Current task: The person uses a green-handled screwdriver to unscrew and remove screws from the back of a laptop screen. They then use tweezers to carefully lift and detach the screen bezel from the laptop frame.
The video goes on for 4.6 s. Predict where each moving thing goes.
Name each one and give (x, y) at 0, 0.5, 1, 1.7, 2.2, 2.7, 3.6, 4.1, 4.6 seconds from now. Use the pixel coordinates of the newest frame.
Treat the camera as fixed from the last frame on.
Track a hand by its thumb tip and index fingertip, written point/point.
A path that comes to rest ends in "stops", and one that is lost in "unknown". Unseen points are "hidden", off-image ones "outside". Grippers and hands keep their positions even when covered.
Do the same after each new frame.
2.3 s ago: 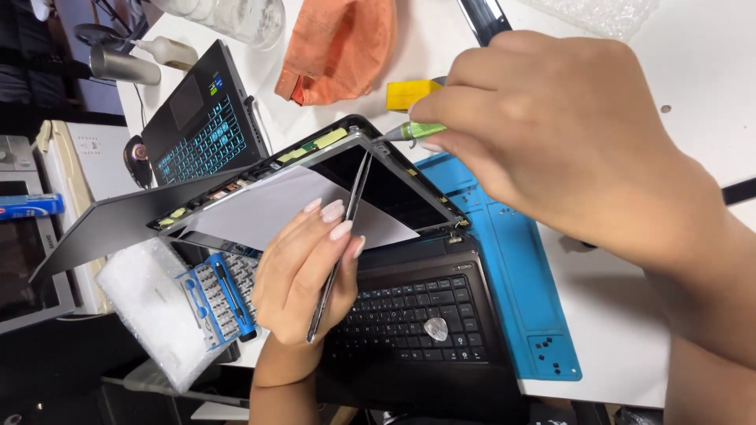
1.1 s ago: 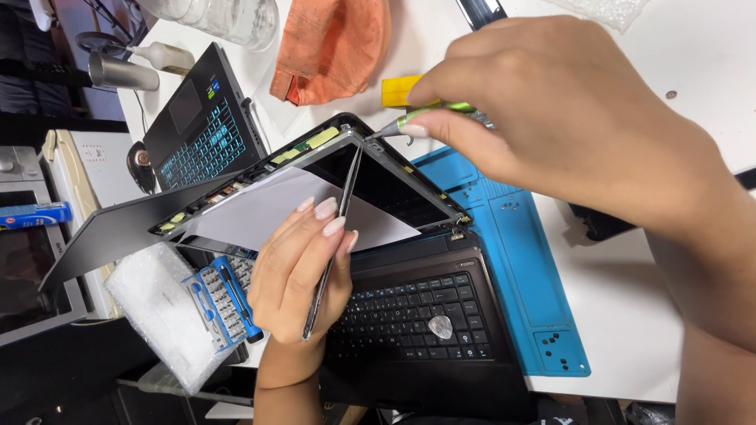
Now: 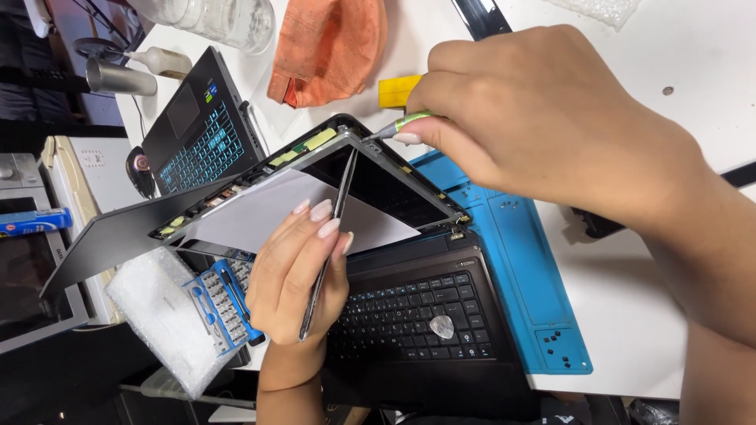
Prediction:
green-handled screwdriver: (425, 118) (409, 116) (411, 118) (399, 119) (388, 125) (384, 125) (383, 124) (419, 119) (416, 119)
metal tweezers: (330, 243) (328, 243) (332, 244) (340, 245) (354, 250) (350, 249) stops
left hand: (343, 239)/(333, 229) (340, 240)/(332, 228) (344, 243)/(336, 231) (351, 234)/(347, 227) (371, 236)/(363, 225) (364, 236)/(358, 223) (359, 241)/(356, 230) (357, 238)/(354, 225) (357, 235)/(356, 224)
right hand: (413, 124)/(428, 110) (399, 75)/(406, 101) (411, 117)/(415, 108) (418, 105)/(432, 114) (439, 81)/(445, 124) (420, 76)/(428, 109) (437, 118)/(384, 93) (433, 124)/(397, 102) (435, 121)/(410, 115)

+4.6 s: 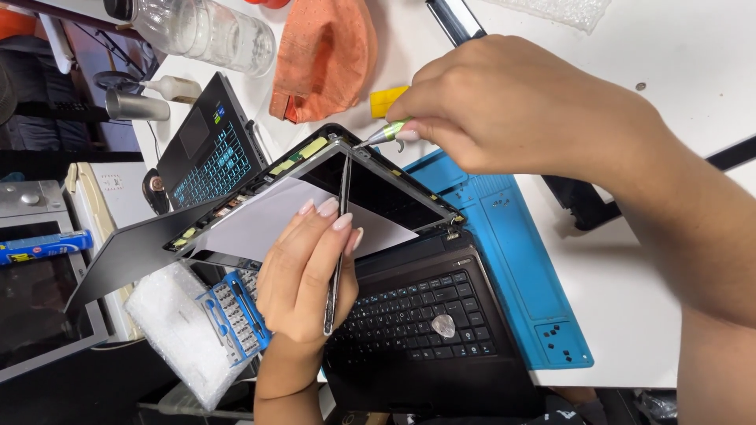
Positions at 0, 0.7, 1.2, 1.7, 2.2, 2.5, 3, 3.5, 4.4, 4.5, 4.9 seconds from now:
right hand: (415, 128)/(394, 124) (415, 129)/(392, 125) (411, 131)/(407, 126) (414, 124)/(392, 115) (419, 104)/(388, 119) (417, 121)/(392, 94) (392, 140)/(404, 113) (413, 130)/(422, 109) (408, 128)/(398, 112) (389, 140)/(396, 110) (409, 91)/(401, 111)

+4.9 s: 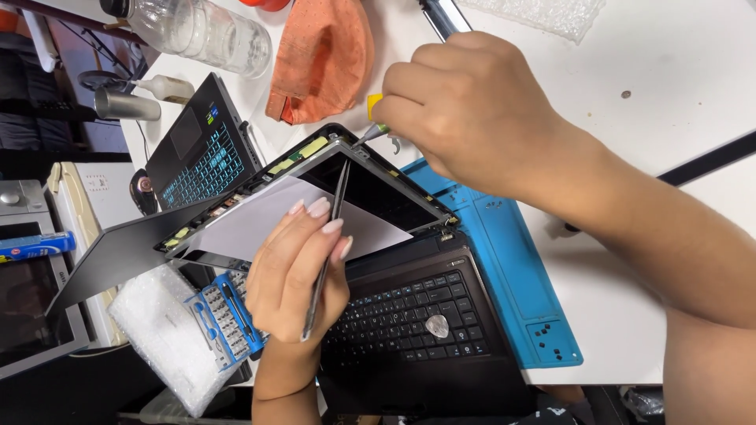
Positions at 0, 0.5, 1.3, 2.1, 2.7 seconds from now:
green-handled screwdriver: (384, 128) (374, 132) (414, 102) (418, 114) (418, 110)
metal tweezers: (327, 249) (339, 214) (377, 166) (369, 173) (282, 251)
left hand: (340, 239)/(334, 226) (346, 181)/(334, 160) (381, 133)/(366, 126) (381, 138)/(366, 124) (288, 230)/(293, 214)
right hand: (407, 94)/(399, 114) (404, 89)/(407, 114) (445, 69)/(458, 66) (424, 86)/(495, 120) (408, 93)/(433, 101)

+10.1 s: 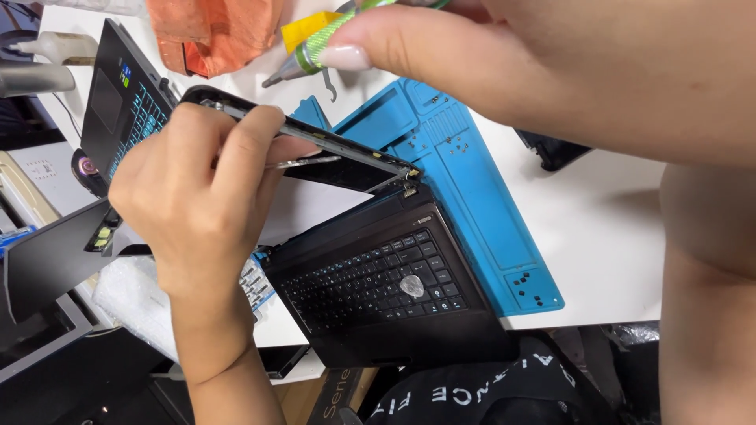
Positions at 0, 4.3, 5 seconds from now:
green-handled screwdriver: hidden (245, 14) (241, 90)
metal tweezers: (283, 164) (201, 191) (181, 206)
laptop screen panel: (281, 189) (238, 207) (239, 210)
left hand: (309, 116)/(270, 117) (227, 107)/(188, 116) (197, 119)/(192, 115)

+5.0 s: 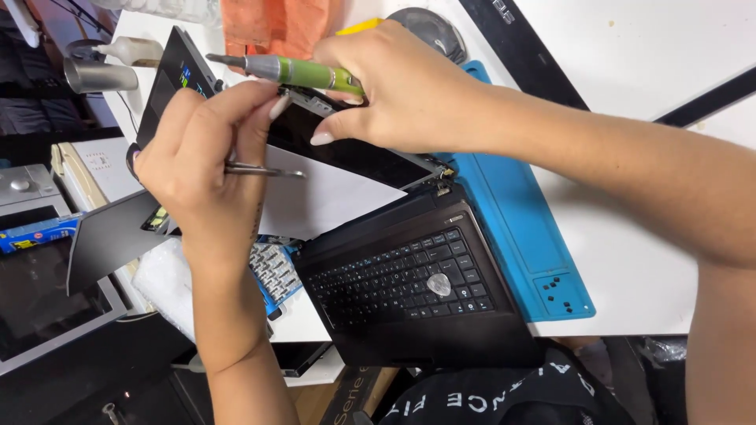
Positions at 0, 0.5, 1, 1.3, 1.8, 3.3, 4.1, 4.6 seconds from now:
green-handled screwdriver: (301, 73) (303, 72) (306, 67) (299, 73) (297, 75) (290, 47) (299, 70) (323, 80)
metal tweezers: (246, 169) (262, 203) (260, 186) (254, 213) (323, 187) (268, 163) (275, 160) (268, 268)
laptop screen panel: (292, 181) (289, 182) (286, 187) (289, 180) (293, 180) (321, 179) (293, 183) (258, 190)
left hand: (268, 91)/(263, 87) (280, 130)/(264, 124) (278, 122)/(255, 120) (271, 132)/(252, 124) (292, 136)/(270, 107) (279, 128)/(255, 130) (273, 116)/(252, 114) (258, 183)/(238, 188)
right hand: (314, 145)/(356, 100) (319, 147)/(358, 101) (321, 147)/(365, 100) (319, 142)/(363, 102) (323, 130)/(359, 103) (318, 126)/(358, 96) (342, 144)/(359, 104) (345, 138)/(366, 111)

